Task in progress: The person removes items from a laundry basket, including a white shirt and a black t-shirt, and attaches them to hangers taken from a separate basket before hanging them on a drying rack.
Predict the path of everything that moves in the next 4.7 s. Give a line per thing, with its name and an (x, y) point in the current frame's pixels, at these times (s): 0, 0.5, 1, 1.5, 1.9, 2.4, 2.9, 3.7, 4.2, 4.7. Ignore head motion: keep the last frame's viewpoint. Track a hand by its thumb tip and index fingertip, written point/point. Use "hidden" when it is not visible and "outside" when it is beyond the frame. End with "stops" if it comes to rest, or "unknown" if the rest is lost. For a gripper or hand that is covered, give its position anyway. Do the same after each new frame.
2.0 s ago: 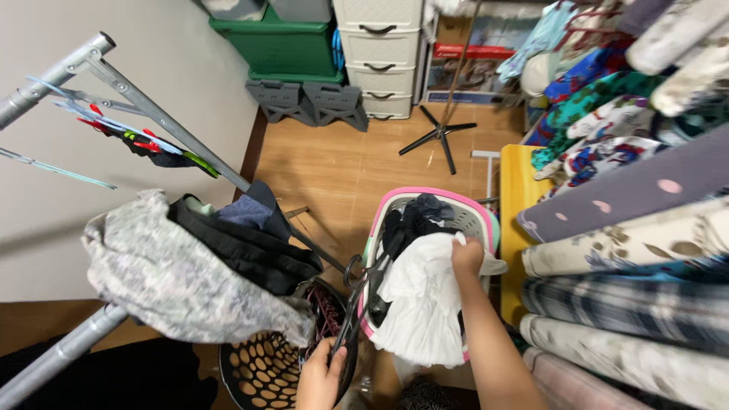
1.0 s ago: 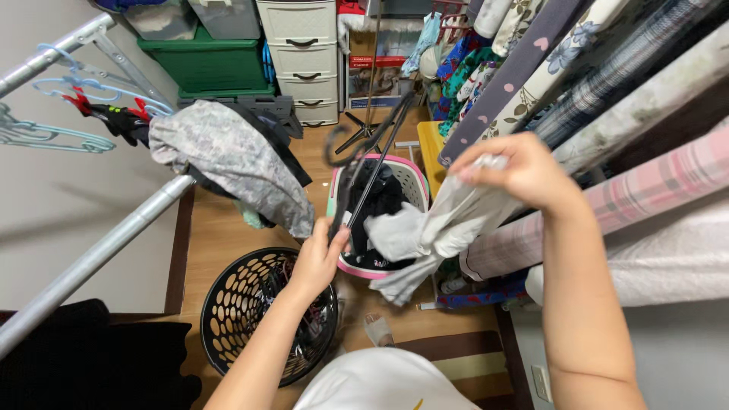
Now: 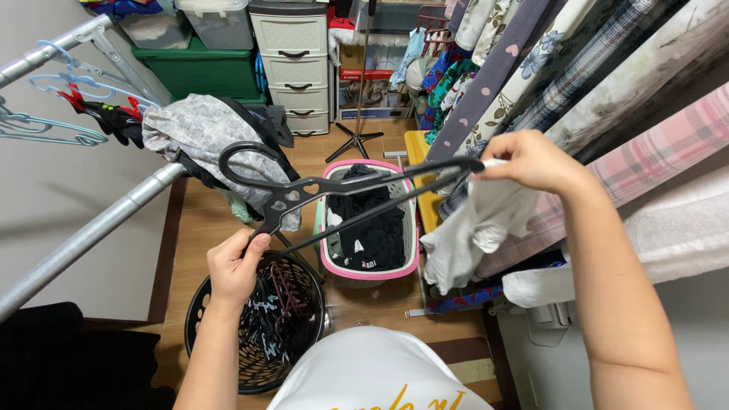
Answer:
white shirt: (478, 222) (453, 211) (451, 210) (427, 235) (424, 234) (419, 221) (434, 208) (391, 229) (378, 236) (423, 226)
black hanger with heart cutouts: (296, 196) (271, 189) (307, 195) (356, 192) (382, 198) (346, 164) (376, 140) (447, 124) (426, 137) (387, 175)
left hand: (265, 234)/(262, 242) (240, 227)/(234, 230) (265, 224)/(255, 226) (285, 217)/(266, 222) (319, 214)/(288, 223) (307, 191)/(288, 200) (395, 243)/(389, 211) (251, 235)/(258, 243) (260, 222)/(233, 247) (270, 210)/(279, 203)
right hand: (480, 178)/(491, 176) (484, 132)/(476, 137) (463, 139)/(454, 144) (417, 171)/(410, 174) (403, 155)/(391, 162) (398, 173)/(403, 163) (434, 154)/(433, 150) (487, 148)/(485, 138) (469, 151)/(469, 144) (435, 168)/(433, 165)

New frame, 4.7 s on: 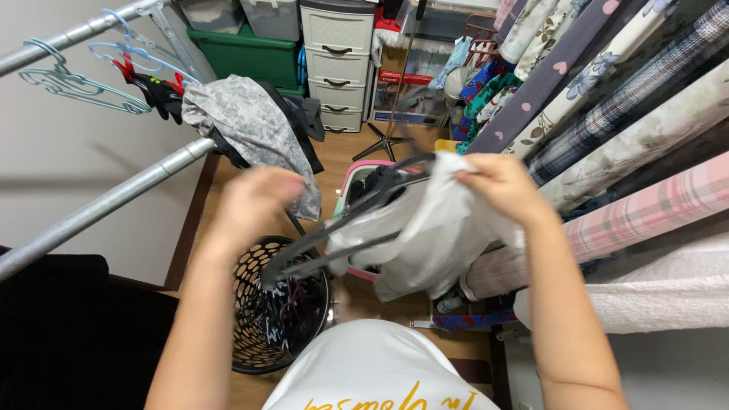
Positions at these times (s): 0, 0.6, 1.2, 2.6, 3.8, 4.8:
white shirt: (439, 233) (410, 217) (452, 224) (343, 255) (439, 234) (438, 233)
black hanger with heart cutouts: (410, 177) (373, 192) (283, 192) (124, 120) (287, 221) (456, 168)
left hand: (291, 193)/(301, 187) (367, 219)/(364, 232) (298, 235)/(298, 242) (247, 196)/(240, 197) (257, 237)/(260, 229) (382, 251)/(378, 228)
right hand: (460, 177)/(458, 174) (395, 193)/(405, 190) (486, 151)/(486, 156) (392, 251)/(397, 241) (490, 175)/(476, 174) (478, 186)/(480, 176)

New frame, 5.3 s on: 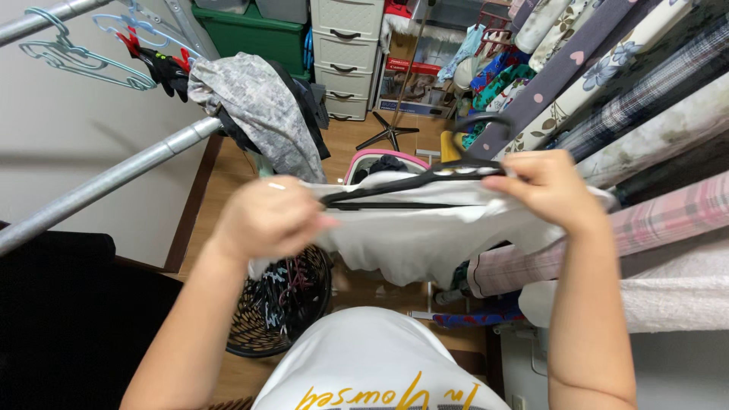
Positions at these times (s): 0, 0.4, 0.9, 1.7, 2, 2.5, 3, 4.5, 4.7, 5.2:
white shirt: (416, 233) (408, 238) (381, 219) (355, 217) (327, 225) (273, 282) (245, 308) outside outside outside
black hanger with heart cutouts: (461, 171) (471, 169) (362, 124) (372, 71) (326, 109) (277, 250) (256, 293) outside outside outside
left hand: (336, 215)/(312, 211) (335, 211)/(328, 200) (244, 172)/(242, 170) (158, 156)/(150, 146) (190, 236)/(189, 217) (164, 334)/(172, 306) outside/(187, 393) outside outside outside
right hand: (495, 184)/(519, 180) (494, 183)/(493, 172) (524, 195)/(526, 180) (480, 112)/(494, 107) (428, 124)/(435, 107) (359, 237)/(354, 226) (307, 255)/(305, 244) (40, 380)/(44, 377) (52, 385)/outside (131, 335)/(87, 314)

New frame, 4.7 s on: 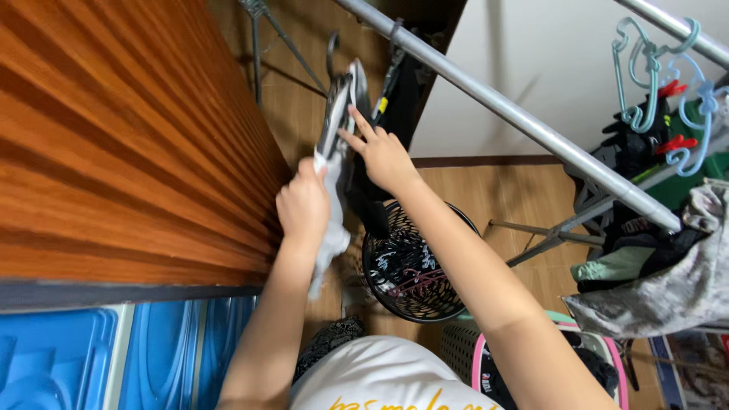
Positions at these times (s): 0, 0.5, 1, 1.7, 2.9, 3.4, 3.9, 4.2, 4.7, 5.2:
white shirt: (333, 194) (345, 119) (349, 121) (359, 149) stops
black hanger with heart cutouts: (336, 108) (353, 74) (348, 81) (359, 72) hidden hidden hidden hidden hidden hidden
pink clip hanger: (419, 281) (419, 281) (419, 281) (419, 281) (419, 281) (419, 281) (435, 254) (426, 276) (460, 265) (460, 265)
left hand: (322, 167)/(311, 169) (336, 114)/(325, 114) (364, 129)/(341, 105) (419, 299)/(420, 288) (415, 290)/(410, 288) (427, 294)/(427, 290) (429, 277)/(434, 269) (407, 259)/(407, 251) (436, 298)/(439, 294) (434, 277)/(431, 273)
right hand: (375, 159)/(349, 137) (416, 200)/(431, 164) (478, 244)/(475, 229) (525, 337)/(517, 323) (488, 355)/(488, 346) (451, 326)/(462, 317) (433, 325)/(445, 314) stops

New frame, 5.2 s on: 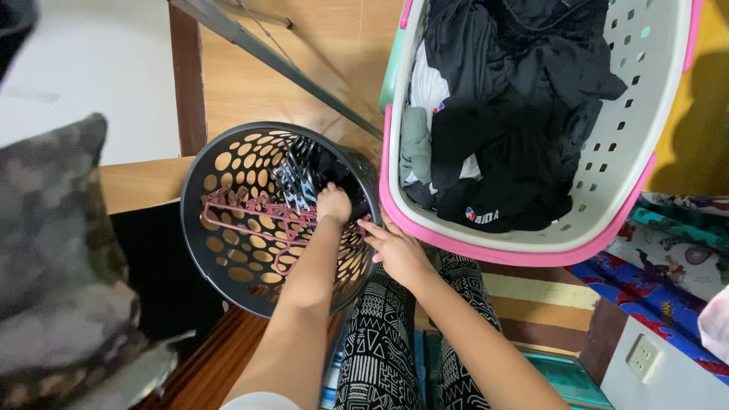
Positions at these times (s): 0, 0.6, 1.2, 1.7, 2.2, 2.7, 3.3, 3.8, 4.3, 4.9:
plain black hanger: hidden hidden (328, 234) (298, 398) (294, 294) (31, 394) (187, 357) (491, 185) (401, 160) (378, 144)
black t-shirt: (524, 91) (524, 91) (524, 91) (524, 91) (524, 91) (524, 91) (524, 91) (524, 91) (524, 91) (523, 123)
left hand: (343, 192)/(339, 192) (367, 196)/(363, 193) (304, 246)/(307, 229) outside outside outside outside (366, 296)/(375, 285) (320, 268)/(329, 262) (307, 265)/(317, 260)
right hand: (381, 257)/(364, 239) (379, 255)/(363, 239) (370, 286)/(366, 266) (435, 329)/(455, 280) (501, 242)/(495, 227) (438, 266)/(430, 242) (421, 279)/(418, 262) (595, 199)/(611, 179) (549, 195)/(566, 174) (510, 192)/(524, 189)

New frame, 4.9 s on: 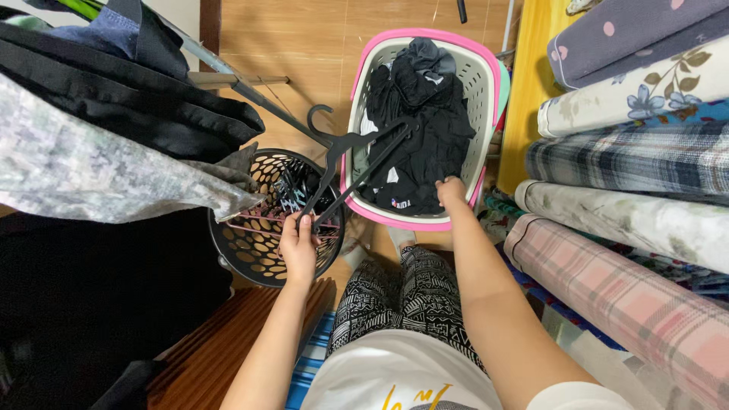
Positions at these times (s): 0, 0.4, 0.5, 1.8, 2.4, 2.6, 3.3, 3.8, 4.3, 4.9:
plain black hanger: (345, 148) (330, 139) (328, 140) (334, 129) (366, 183) (332, 280) (332, 280) (332, 280) (332, 280) hidden
black t-shirt: (424, 137) (438, 135) (433, 133) (439, 194) (521, 345) (514, 363) (471, 407) outside outside outside
left hand: (306, 217)/(311, 216) (300, 216)/(306, 215) (300, 215)/(305, 214) (306, 220)/(310, 216) (363, 210)/(364, 200) (372, 274)/(382, 255) outside outside (377, 321)/(353, 255) (318, 227)/(339, 257)
right hand: (435, 180)/(446, 178) (491, 140)/(486, 140) (476, 146)/(479, 138) (494, 127)/(471, 108) (657, 109)/(636, 75) (624, 121)/(603, 102) (556, 179)/(533, 161) (539, 211)/(517, 202) (627, 241)/(574, 260) (363, 293)/(379, 251)

